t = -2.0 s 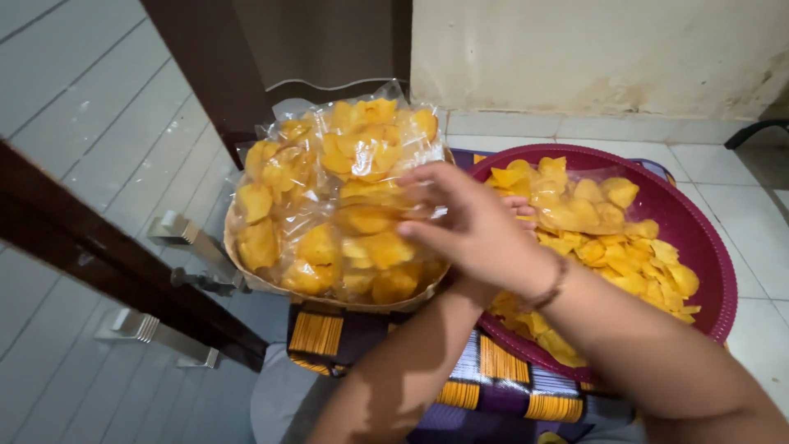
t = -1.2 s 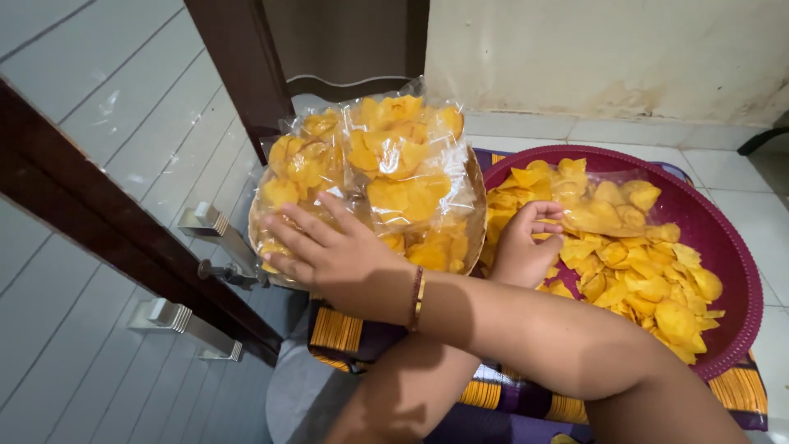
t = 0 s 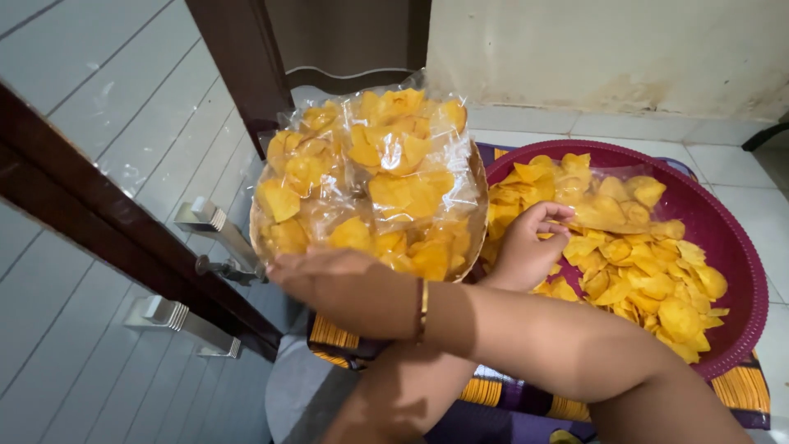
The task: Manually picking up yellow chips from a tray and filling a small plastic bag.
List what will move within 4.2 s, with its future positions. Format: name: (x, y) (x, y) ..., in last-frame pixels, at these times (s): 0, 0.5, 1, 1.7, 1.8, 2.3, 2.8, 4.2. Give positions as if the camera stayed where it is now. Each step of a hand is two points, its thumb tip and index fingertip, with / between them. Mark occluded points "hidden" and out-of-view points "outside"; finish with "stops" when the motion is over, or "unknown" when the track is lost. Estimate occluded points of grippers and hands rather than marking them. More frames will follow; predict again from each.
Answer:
small clear plastic chip bag: (604, 200) (604, 200) (604, 200) (604, 196) (600, 199) (596, 250) (593, 268) (581, 275)
left hand: (564, 242)/(573, 216) (564, 243)/(572, 219) (556, 227)/(557, 207) (563, 225)/(554, 204) (557, 217)/(549, 201) (557, 224)/(539, 197) (559, 234)/(559, 203) (568, 214)/(559, 191)
right hand: (295, 291)/(268, 273) (319, 339)/(292, 266) (626, 194)/(645, 161) (608, 237)/(598, 207) (620, 224)/(606, 220) (628, 231)/(616, 234) (599, 225)/(600, 209) (584, 240)/(583, 232)

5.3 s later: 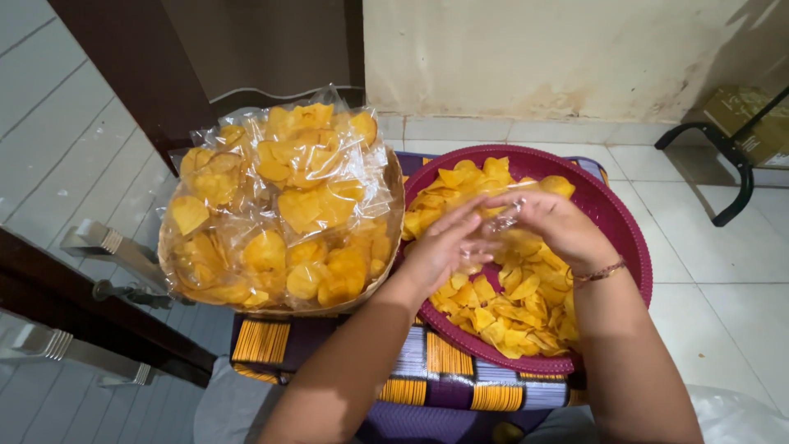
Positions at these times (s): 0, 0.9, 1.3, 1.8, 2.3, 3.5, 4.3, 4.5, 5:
small clear plastic chip bag: (489, 231) (477, 186) (475, 186) (472, 186) (470, 186) (479, 202) (481, 195) (484, 198) (481, 204)
stack of round yellow chips: hidden hidden hidden hidden (491, 232) (560, 171) (478, 195) (472, 205) (465, 222)
left hand: (476, 213)/(484, 196) (443, 197)/(450, 182) (445, 203)/(450, 190) (445, 202)/(452, 187) (446, 203)/(454, 185) (460, 209)/(468, 194) (453, 205)/(463, 189) (446, 212)/(461, 189) (456, 214)/(469, 180)
right hand: (517, 202)/(489, 196) (500, 245)/(497, 215) (489, 236)/(501, 213) (483, 237)/(490, 212) (499, 244)/(503, 223) (575, 168)/(602, 144) (561, 174)/(571, 161) (525, 218)/(546, 187) (501, 272)/(486, 242)

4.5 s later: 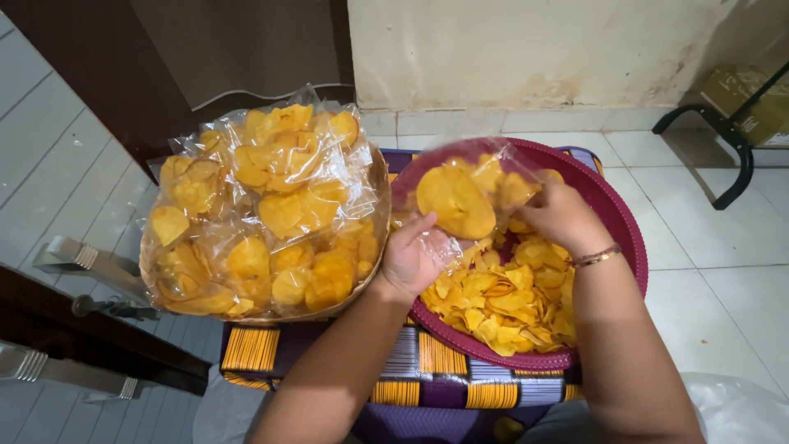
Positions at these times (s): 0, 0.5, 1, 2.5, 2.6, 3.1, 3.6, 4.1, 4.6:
small clear plastic chip bag: (469, 195) (464, 201) (463, 190) (447, 178) (446, 178) (449, 179) (456, 191) (464, 198) (464, 200)
stack of round yellow chips: (456, 202) (449, 220) (446, 201) (428, 199) (426, 199) (429, 201) (443, 209) (455, 216) (458, 219)
left hand: (430, 210)/(446, 186) (438, 212)/(452, 176) (439, 197)/(453, 186) (442, 210)/(438, 190) (439, 213)/(434, 194) (442, 214)/(438, 198) (458, 219)/(452, 206) (466, 232)/(462, 214) (467, 235)/(454, 211)
right hand: (513, 213)/(534, 181) (489, 269)/(474, 239) (467, 261)/(482, 232) (476, 271)/(467, 266) (466, 289)/(462, 269) (476, 275)/(464, 257) (546, 171)/(556, 149) (525, 175)/(541, 152) (526, 179)/(537, 153)

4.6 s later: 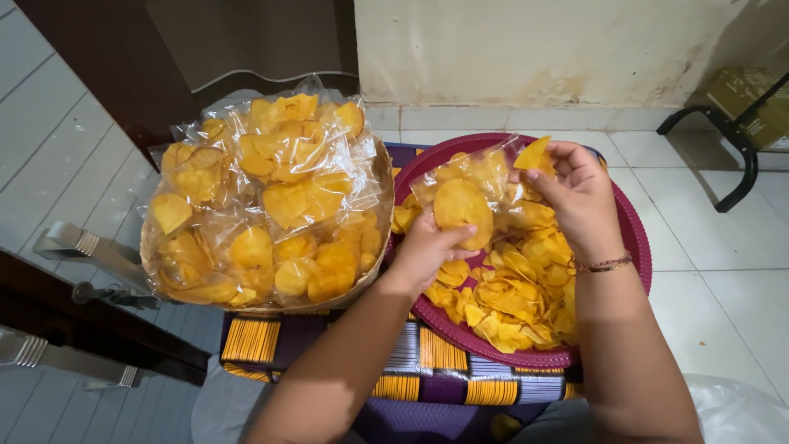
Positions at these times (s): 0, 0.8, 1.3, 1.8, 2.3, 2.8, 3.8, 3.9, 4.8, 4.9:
small clear plastic chip bag: (469, 195) (470, 206) (454, 187) (456, 180) (454, 182) (457, 189) (466, 207) (469, 201) (482, 198) (487, 199)
stack of round yellow chips: (462, 213) (468, 223) (438, 203) (442, 202) (441, 203) (444, 208) (467, 223) (464, 220) (489, 223) (490, 221)
small pinch of yellow chips: hidden hidden hidden hidden (455, 315) (506, 211) hidden hidden hidden hidden
left hand: (471, 230)/(459, 206) (476, 226)/(484, 197) (439, 197)/(451, 173) (442, 200)/(452, 187) (442, 202)/(449, 188) (449, 211)/(449, 195) (476, 230)/(480, 208) (472, 224)/(475, 202) (466, 203)/(476, 182) (456, 196)/(469, 177)
right hand: (532, 174)/(544, 148) (510, 204)/(500, 176) (527, 202)/(517, 179) (492, 345)/(470, 327) (464, 328)/(454, 318) (502, 222)/(515, 206) (513, 203)/(514, 166) (513, 193)/(514, 173) (519, 190)/(512, 182) (524, 187)/(514, 179)

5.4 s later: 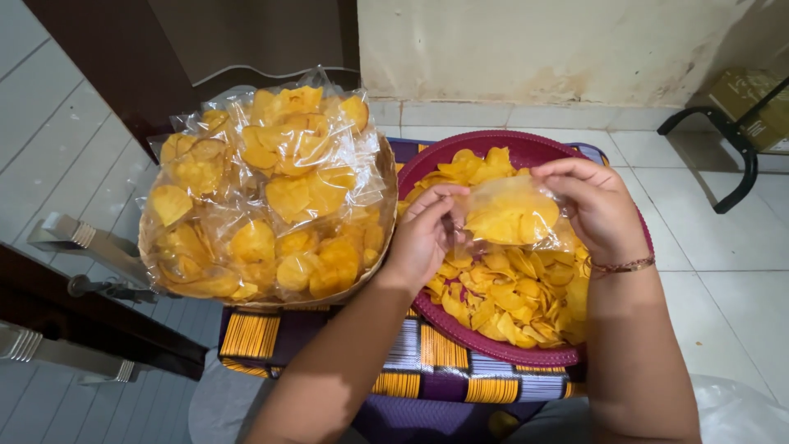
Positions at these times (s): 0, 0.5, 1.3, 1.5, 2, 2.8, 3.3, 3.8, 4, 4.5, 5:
small clear plastic chip bag: (513, 213) (494, 172) (487, 200) (490, 193) (368, 183) (157, 191) (170, 195) stops
stack of round yellow chips: (510, 220) (497, 171) (487, 200) (490, 193) (368, 183) (153, 192) (173, 194) stops
left hand: (449, 195)/(462, 184) (463, 195)/(459, 200) (462, 200)/(458, 180) (458, 198)/(448, 177) (452, 207)/(450, 186) (462, 216)/(446, 187) (462, 223)/(457, 194) (451, 215)/(448, 189) stops
right hand: (546, 179)/(535, 164) (544, 177)/(538, 186) (512, 204)/(512, 184) (518, 198)/(523, 176) (393, 194)/(400, 134) (155, 207)/(150, 168) (686, 256)/(722, 221) outside outside outside outside

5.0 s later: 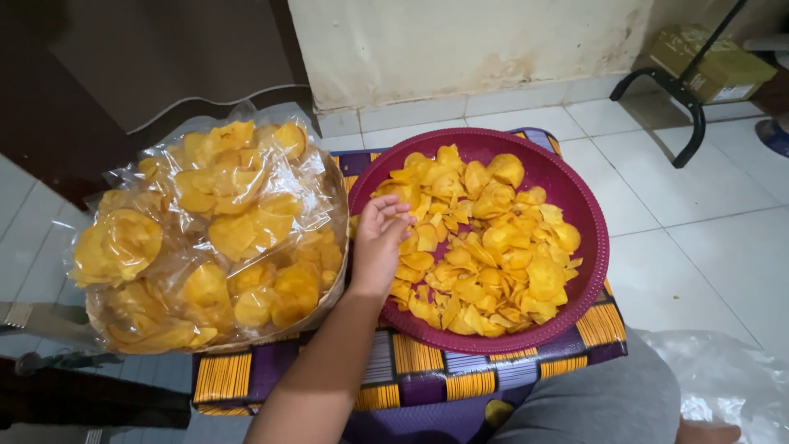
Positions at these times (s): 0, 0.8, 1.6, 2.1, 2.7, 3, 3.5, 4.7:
empty clear plastic bags: hidden hidden hidden (747, 401) (553, 147) (453, 172) (430, 173) (436, 181)
right hand: (711, 402)/(771, 423) (698, 403)/(730, 428) (671, 416)/(691, 403) (770, 405)/(766, 396) (585, 152)/(604, 106) (471, 194)/(483, 137) (452, 213)/(439, 164) (485, 171)/(491, 163)

